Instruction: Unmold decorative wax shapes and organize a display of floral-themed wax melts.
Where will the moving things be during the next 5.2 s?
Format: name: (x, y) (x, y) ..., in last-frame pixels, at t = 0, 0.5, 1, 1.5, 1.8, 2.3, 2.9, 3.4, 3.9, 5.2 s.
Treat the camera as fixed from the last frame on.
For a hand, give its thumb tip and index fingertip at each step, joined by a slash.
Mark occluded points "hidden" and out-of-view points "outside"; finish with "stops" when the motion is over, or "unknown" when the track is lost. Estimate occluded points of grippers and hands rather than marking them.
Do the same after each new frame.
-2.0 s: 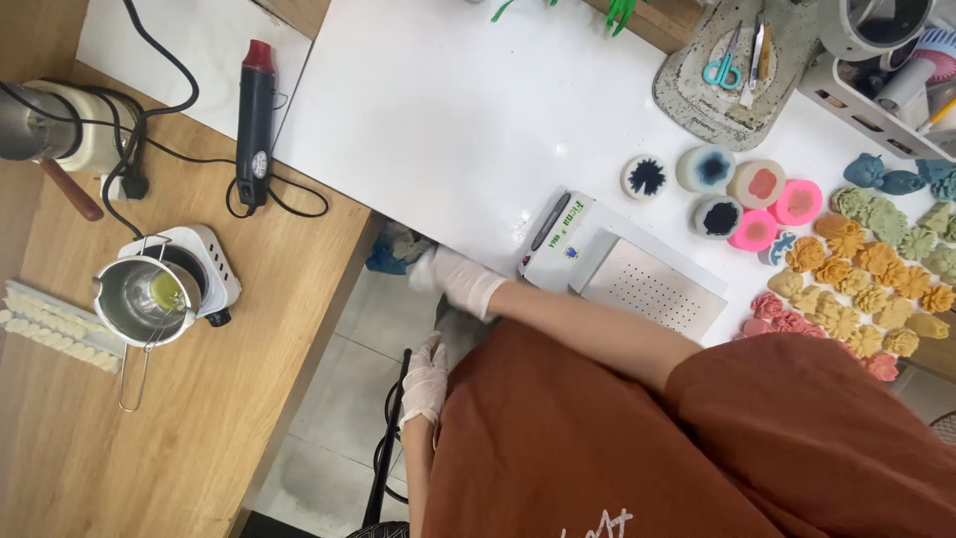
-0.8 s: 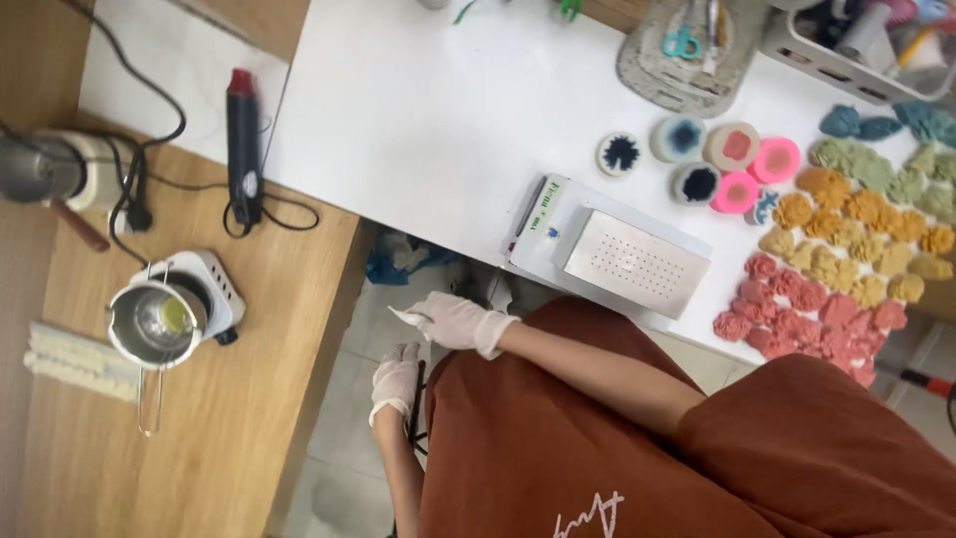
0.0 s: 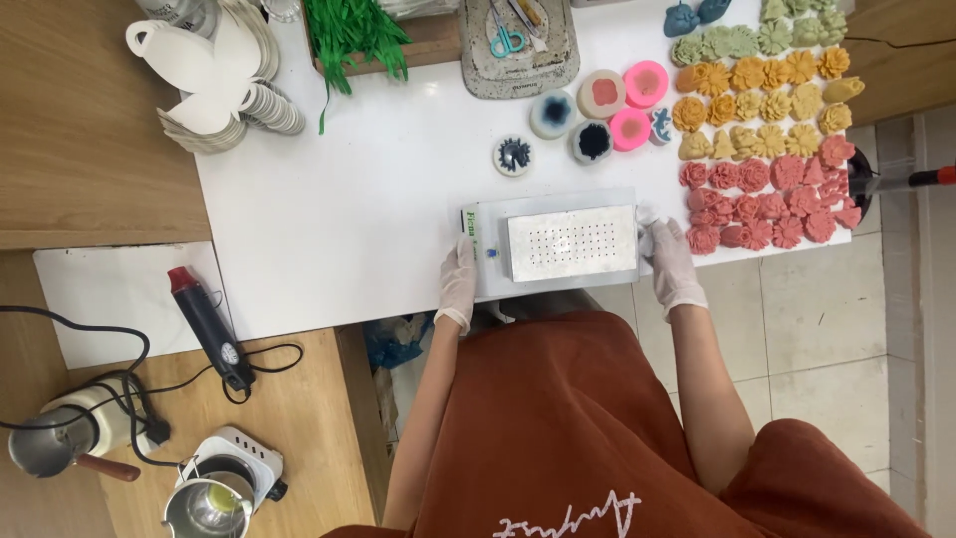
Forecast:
white appliance with perforated metal top: (553, 244) (559, 260) (548, 267) (507, 276) stops
crumpled white tissue: (647, 233) (641, 215) (608, 207) (537, 211) (482, 209) (458, 212) (467, 224) (475, 234) (460, 282) (443, 337)
left hand: (466, 243)/(457, 248) (477, 271)/(466, 275) (449, 289)/(449, 298) (364, 357)/(372, 354) (361, 363)/(363, 357) (440, 326)/(475, 327) (432, 340)/(464, 330) (443, 336)/(470, 328) (442, 333)/(466, 328) (455, 324)/(480, 320)
right hand: (656, 223)/(657, 218) (641, 214)/(634, 212) (610, 214)/(618, 202) (546, 219)/(545, 215) (491, 231)/(494, 215) (469, 223)/(470, 217) (468, 302)/(466, 296) (460, 268)/(464, 261) (464, 305)/(457, 292) (453, 354)/(443, 345)

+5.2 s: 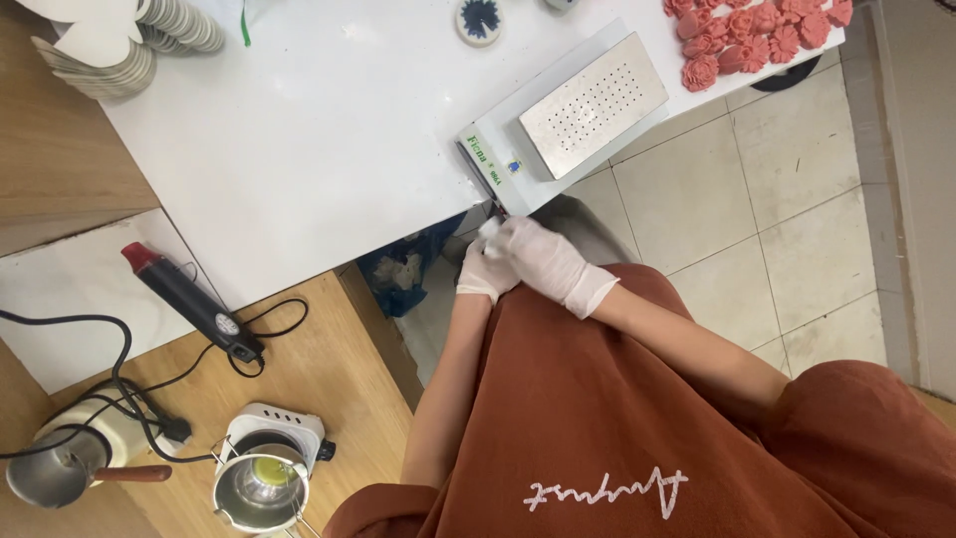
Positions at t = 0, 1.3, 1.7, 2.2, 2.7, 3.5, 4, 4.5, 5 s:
white appliance with perforated metal top: (568, 120) (573, 128) (594, 127) (590, 148) (325, 226) (190, 193) (198, 176) (234, 185) (231, 195)
crumpled white tissue: (491, 233) (727, 36) (641, 67) hidden hidden (236, 99) outside (389, 145) (366, 40)
left hand: (488, 231)/(513, 221) (477, 184)/(504, 192) (480, 186)/(500, 192) (474, 230)/(499, 246) (334, 327)/(364, 305) (236, 312)/(279, 320) (221, 296)/(297, 303) (253, 311)/(304, 292) (240, 307)/(283, 288)
right hand: (507, 250)/(493, 243) (733, 40)/(727, 29) (642, 60)/(627, 72) (619, 71)/(598, 88) (347, 87)/(359, 97) (229, 89)/(242, 88) outside (394, 157)/(386, 153) (374, 39)/(366, 42)

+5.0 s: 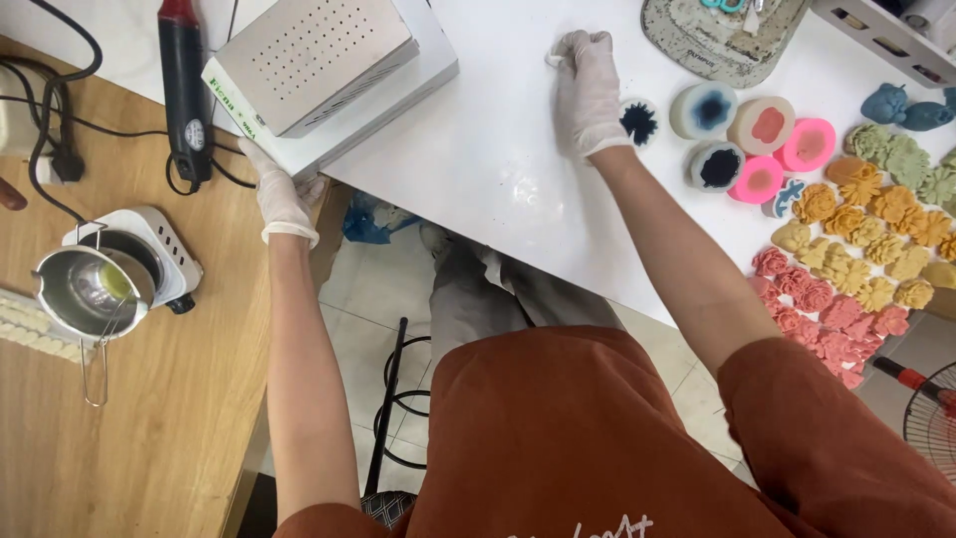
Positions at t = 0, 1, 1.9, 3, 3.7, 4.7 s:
white appliance with perforated metal top: (329, 67) (413, 113) stops
crumpled white tissue: (559, 55) (461, 139) hidden (715, 203) (714, 248) (686, 273)
left hand: (243, 140)/(294, 152) (314, 343)/(319, 338) (376, 326)/(367, 322) (420, 251)/(428, 227) (407, 266)/(417, 249) (513, 263)/(522, 249)
right hand: (564, 62)/(557, 57) (460, 156)/(455, 142) (601, 46)/(594, 41) (712, 201)/(719, 197) (684, 249)/(686, 240) (681, 277)/(685, 269)

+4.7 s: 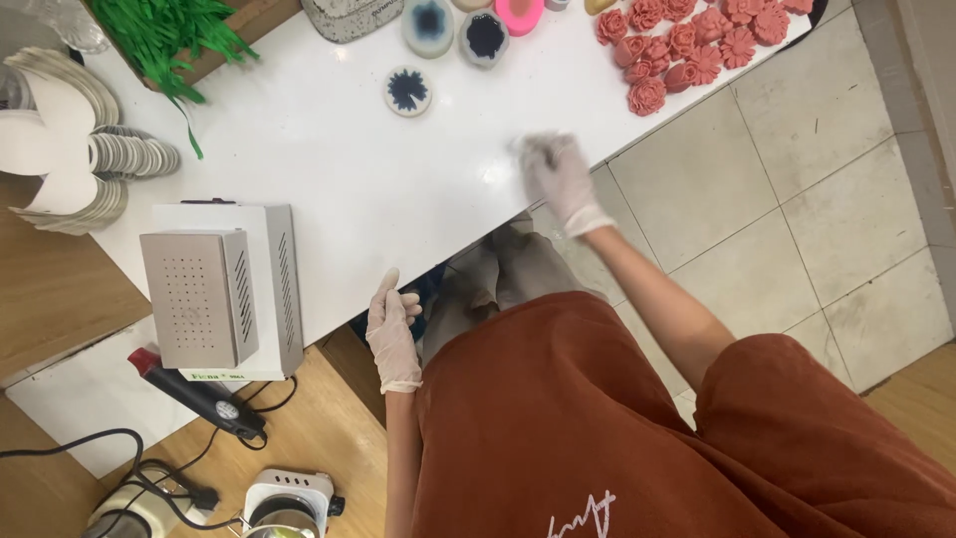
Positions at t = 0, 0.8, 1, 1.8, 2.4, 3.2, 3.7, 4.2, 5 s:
crumpled white tissue: (529, 149) (448, 173) (425, 298) (417, 141) (491, 257) (602, 188) (573, 168) (491, 184) (394, 148)
white mold with spiky navy wax: (406, 91) (406, 91) (406, 91) (406, 91) (406, 91) (419, 111) (413, 120) (232, 227) (174, 306)
left hand: (393, 291)/(396, 273) (399, 302)/(399, 283) (390, 308)/(390, 288) (386, 328)/(386, 309) (399, 223)/(353, 202) (441, 116)/(411, 72) (428, 126)/(403, 87) (237, 227)/(177, 201) (170, 300)/(122, 285)
right hand: (526, 157)/(527, 146) (446, 191)/(444, 185) (437, 307)/(432, 305) (418, 156)/(419, 129) (499, 266)/(490, 267) (607, 196)/(600, 187) (581, 176)/(571, 165) (501, 191)/(488, 182) (400, 150)/(401, 138)

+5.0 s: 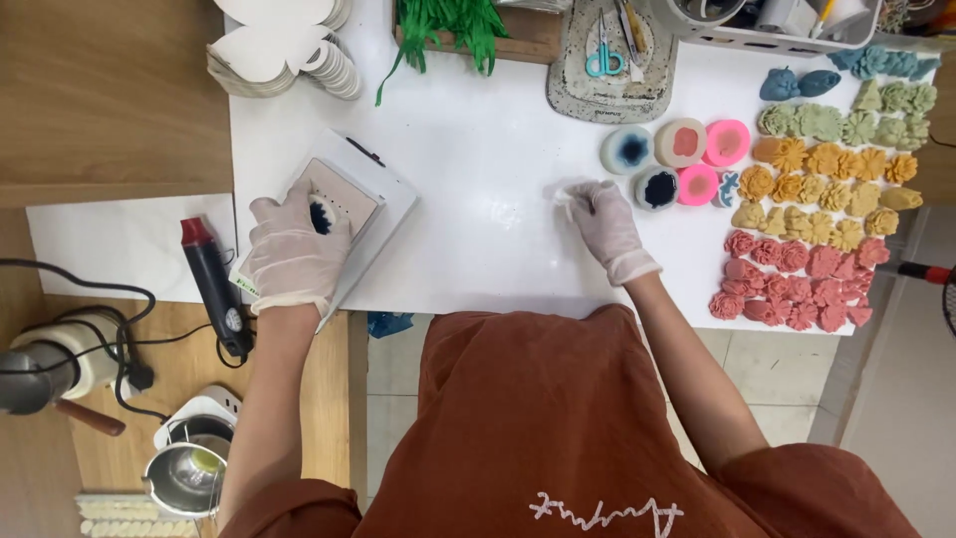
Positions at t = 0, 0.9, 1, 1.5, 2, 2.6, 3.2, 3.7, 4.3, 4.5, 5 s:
crumpled white tissue: (565, 197) (519, 316) (515, 328) (493, 383) hidden hidden (704, 302) (820, 306) (791, 297) (775, 291) (706, 274)
white mold with spiky navy wax: (317, 218) (292, 212) stops
pale blue translucent mold: (627, 149) (627, 149) (627, 149) (627, 149) (627, 149) (627, 149) (627, 149) (640, 140) (632, 140) (586, 128) (511, 79)
left hand: (347, 223)/(309, 183) (416, 332)/(347, 311) (438, 354)/(372, 336) (506, 405)/(449, 387) (525, 418)/(470, 400) (522, 414)/(475, 394) (645, 184)/(655, 129) (646, 161)/(684, 109) (641, 164)/(658, 122) (596, 148)/(609, 104) (528, 103)/(524, 39)
right hand: (570, 203)/(574, 193) (556, 108)/(550, 99) (545, 100)/(545, 90) (505, 326)/(497, 327) (521, 208)/(513, 195) (540, 221)/(534, 205) (635, 311)/(631, 302) (694, 327)/(693, 311) (690, 320)/(689, 306) (683, 315)/(682, 302) (650, 308)/(648, 298)

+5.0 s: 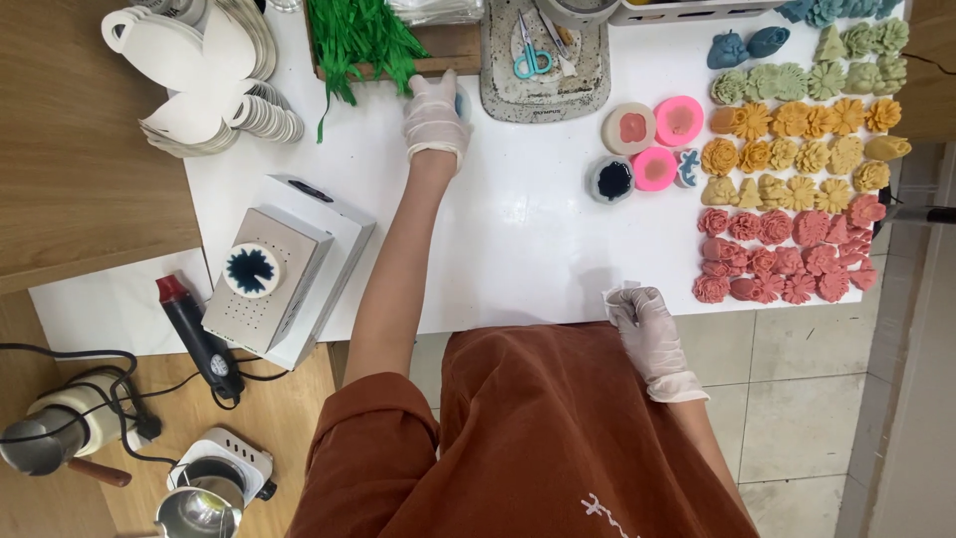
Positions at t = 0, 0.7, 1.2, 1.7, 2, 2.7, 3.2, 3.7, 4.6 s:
crumpled white tissue: (618, 297) (612, 255) (649, 258) (504, 269) stops
gray mold with dark navy wax: (611, 179) (611, 179) (616, 174) (606, 175) (594, 178) (603, 178) (538, 171) (427, 163) (402, 129)
left hand: (467, 128)/(451, 69) (479, 130)/(440, 69) (628, 212)/(606, 144) (623, 205)/(614, 130) (629, 193)/(617, 140) (627, 190)/(620, 147) (550, 186)/(531, 140) (435, 177)/(403, 138) (396, 131)/(374, 96)
right hand: (617, 312)/(613, 302) (604, 264)/(605, 249) (656, 268)/(656, 253) (645, 222)/(655, 204) (633, 196)/(627, 186) (634, 192)/(628, 181) (566, 180)/(557, 170) (451, 167)/(443, 155) (422, 150)/(421, 128)

